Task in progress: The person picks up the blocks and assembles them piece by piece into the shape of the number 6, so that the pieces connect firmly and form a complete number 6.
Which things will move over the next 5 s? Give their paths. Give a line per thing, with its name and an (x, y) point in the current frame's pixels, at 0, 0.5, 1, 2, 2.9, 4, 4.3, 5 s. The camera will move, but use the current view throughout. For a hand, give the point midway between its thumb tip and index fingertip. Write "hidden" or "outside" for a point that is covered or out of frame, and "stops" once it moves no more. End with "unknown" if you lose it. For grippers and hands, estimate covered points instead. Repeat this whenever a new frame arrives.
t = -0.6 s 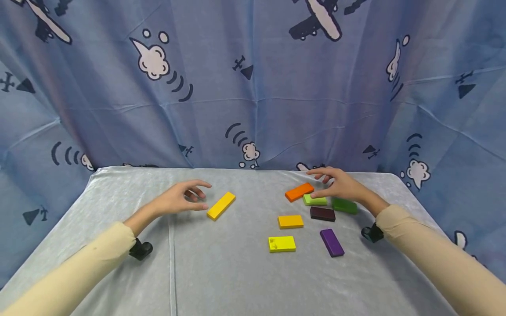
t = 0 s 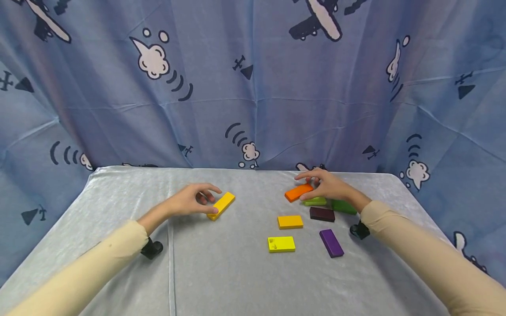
dark orange block: (299, 191) (298, 192) (297, 192) (297, 191) (296, 190) (280, 185) (274, 185) (262, 184)
right hand: (308, 189) (304, 194) (304, 193) (302, 192) (302, 191) (288, 185) (282, 185) (270, 185)

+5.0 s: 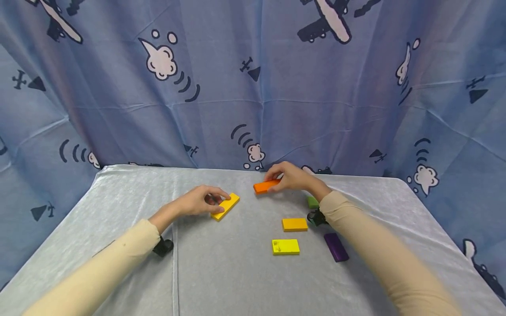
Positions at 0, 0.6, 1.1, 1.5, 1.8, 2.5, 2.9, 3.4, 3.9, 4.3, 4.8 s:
dark orange block: (267, 186) (260, 186) (255, 188) (252, 188) stops
right hand: (275, 187) (268, 187) (263, 190) (259, 190) (257, 191) (255, 192) (256, 190) (263, 185) (276, 184) (285, 190) (296, 209)

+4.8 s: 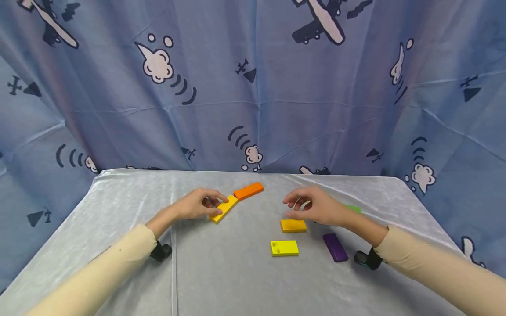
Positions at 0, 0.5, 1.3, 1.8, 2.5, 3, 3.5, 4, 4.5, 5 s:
bright yellow block with dark marks: (285, 248) (285, 248) (285, 248) (285, 248) (285, 248) (285, 249) (282, 248) (275, 245) (257, 230) (243, 231)
right hand: (293, 209) (300, 223) (298, 246) (294, 249) (294, 248) (294, 249) (291, 248) (283, 246) (266, 231) (252, 232)

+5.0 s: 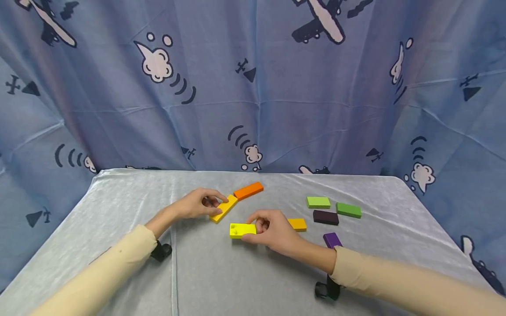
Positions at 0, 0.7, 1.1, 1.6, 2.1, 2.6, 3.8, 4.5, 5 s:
bright yellow block with dark marks: (243, 231) (235, 229) (231, 228) stops
right hand: (252, 232) (243, 229) (240, 229) (237, 229) (237, 228) (238, 228) (237, 227) (246, 223) (266, 218)

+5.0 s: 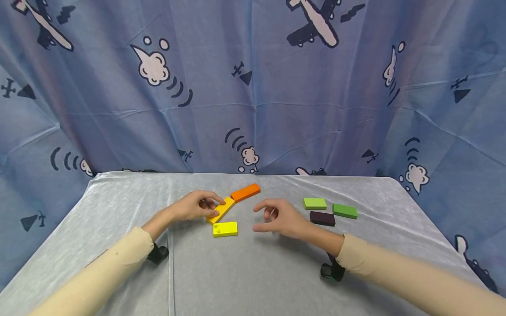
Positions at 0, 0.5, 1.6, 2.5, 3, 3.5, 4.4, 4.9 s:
short amber block: (290, 226) (290, 226) (290, 226) (291, 226) (283, 223) (270, 223) (258, 226) (253, 228)
right hand: (263, 220) (286, 216) (305, 225) (304, 227) (296, 225) (284, 225) (271, 228) (266, 230)

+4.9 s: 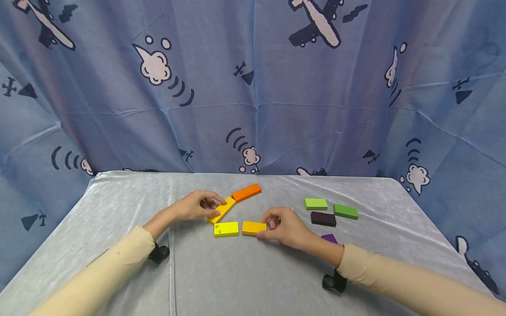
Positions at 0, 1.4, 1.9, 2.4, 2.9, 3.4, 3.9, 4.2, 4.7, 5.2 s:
right hand: (268, 230) (268, 234) (267, 234) (265, 234) (265, 234) (278, 229) (298, 224) (312, 221) (332, 225) (345, 238)

